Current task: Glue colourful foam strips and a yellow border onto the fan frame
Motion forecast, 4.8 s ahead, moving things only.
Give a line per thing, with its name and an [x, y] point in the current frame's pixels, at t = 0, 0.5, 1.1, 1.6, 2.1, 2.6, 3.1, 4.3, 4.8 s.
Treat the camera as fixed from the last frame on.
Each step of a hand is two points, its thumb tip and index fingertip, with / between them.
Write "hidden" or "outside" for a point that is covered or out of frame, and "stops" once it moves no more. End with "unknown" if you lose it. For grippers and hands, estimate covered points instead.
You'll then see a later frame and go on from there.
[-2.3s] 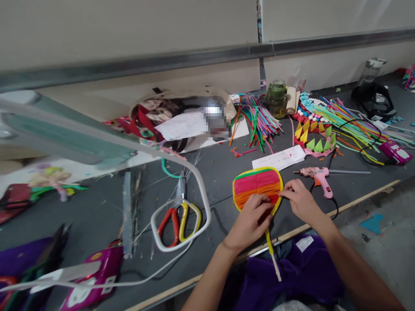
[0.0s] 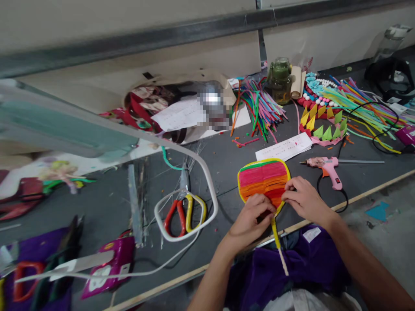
left hand: [272, 213]/[276, 217] [270, 215]/[278, 217] [267, 218]/[276, 220] [266, 223]/[271, 223] [265, 223]/[270, 225] [266, 220]/[269, 226] [271, 219]/[274, 220] [263, 216]/[271, 218] [269, 217]/[272, 220]
right hand: [287, 198]/[282, 203] [288, 203]/[279, 209] [284, 207]/[277, 212] [285, 210]/[276, 215] [286, 211]/[275, 218] [286, 212]/[275, 218] [290, 207]/[277, 215] [292, 208]/[276, 214] [296, 211]/[280, 214]

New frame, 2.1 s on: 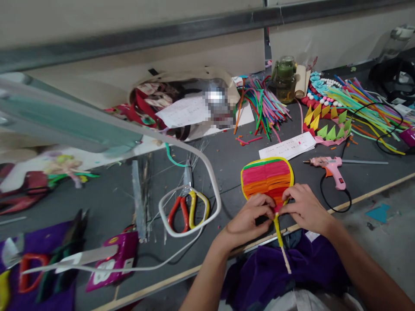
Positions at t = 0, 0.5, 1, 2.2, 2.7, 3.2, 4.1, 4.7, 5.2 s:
left hand: [268, 221]/[273, 223] [269, 218]/[272, 224] [274, 217]/[277, 219] [266, 214]/[274, 216] [272, 215]/[275, 218] [275, 221]/[279, 221] [279, 211]/[279, 211] [273, 211]/[281, 210] [276, 214]/[284, 212]
right hand: [288, 210]/[278, 216] [289, 210]/[278, 216] [293, 206]/[280, 213] [295, 207]/[279, 212] [299, 210]/[283, 212] [300, 210]/[283, 211] [301, 206]/[287, 206] [295, 211]/[282, 207] [296, 205]/[283, 195]

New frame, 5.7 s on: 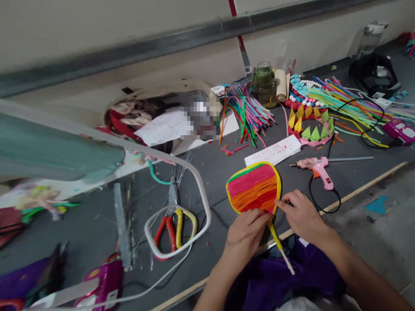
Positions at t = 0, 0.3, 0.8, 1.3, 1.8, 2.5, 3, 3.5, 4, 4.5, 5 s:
pink hot glue gun: [318, 167] [318, 167] [318, 167] [318, 166] [318, 165] [312, 177] [306, 179] stops
left hand: [264, 221]/[274, 218] [263, 223]/[273, 220] [276, 205]/[277, 199] [272, 210]/[278, 196] [270, 202]/[276, 191] [268, 206]/[274, 190] [270, 201]/[274, 191] stops
right hand: [288, 209]/[273, 203] [287, 201]/[273, 192] [297, 190]/[285, 184] [317, 173]/[321, 172] [319, 174]/[322, 171] [306, 188]/[301, 186] [301, 188]/[296, 179] [300, 187]/[295, 182] [300, 187]/[295, 178] stops

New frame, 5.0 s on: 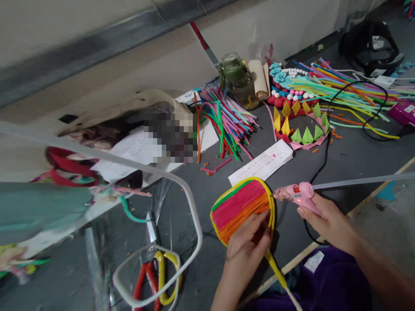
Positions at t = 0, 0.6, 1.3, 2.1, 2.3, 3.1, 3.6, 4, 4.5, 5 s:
pink hot glue gun: [303, 194] [302, 195] [304, 198] [305, 201] [305, 201] [306, 204] [306, 205] [306, 207] [307, 209] [308, 211]
left hand: [267, 229]/[271, 213] [267, 229]/[272, 214] [267, 229]/[272, 214] [267, 228]/[272, 217] [267, 228]/[271, 217] [268, 228]/[272, 222] stops
right hand: [298, 209]/[293, 189] [298, 210]/[293, 190] [299, 213]/[293, 195] [301, 215]/[291, 195] [302, 216]/[291, 197] [302, 218]/[291, 199] [303, 220]/[293, 201] [304, 222]/[293, 203] [305, 226]/[293, 206] [306, 228]/[292, 206]

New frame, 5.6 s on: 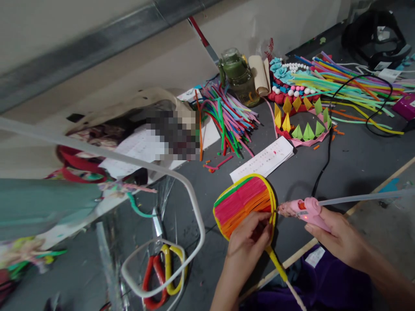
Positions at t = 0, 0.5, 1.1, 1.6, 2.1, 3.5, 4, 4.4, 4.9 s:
pink hot glue gun: [309, 210] [308, 212] [310, 210] [324, 179] [319, 178] stops
left hand: [269, 224]/[273, 219] [269, 224]/[273, 219] [269, 224]/[273, 219] [270, 225]/[275, 218] [269, 227]/[276, 218] [268, 228]/[276, 212] stops
right hand: [306, 228]/[293, 205] [307, 230]/[293, 210] [308, 227]/[299, 223] [320, 189]/[326, 194] [295, 212]/[282, 204] [285, 207]/[271, 202] [281, 203]/[270, 195] [281, 205]/[268, 196] [284, 206]/[271, 198]

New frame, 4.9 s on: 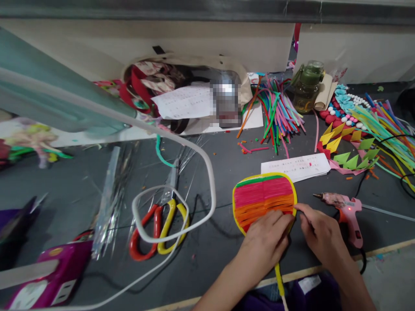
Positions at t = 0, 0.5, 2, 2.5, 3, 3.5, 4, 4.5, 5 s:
left hand: [282, 232]/[295, 220] [282, 232]/[295, 222] [282, 233]/[295, 220] [282, 242]/[290, 238] [279, 245]/[288, 241] [277, 247]/[285, 247] [279, 251]/[285, 250] [278, 251]/[284, 251] [275, 246]/[282, 253]
right hand: [305, 218]/[296, 205] [305, 221]/[295, 208] [307, 224]/[297, 213] [306, 225]/[294, 218] [306, 229]/[290, 224] [302, 238]/[286, 234] [300, 243]/[283, 239] stops

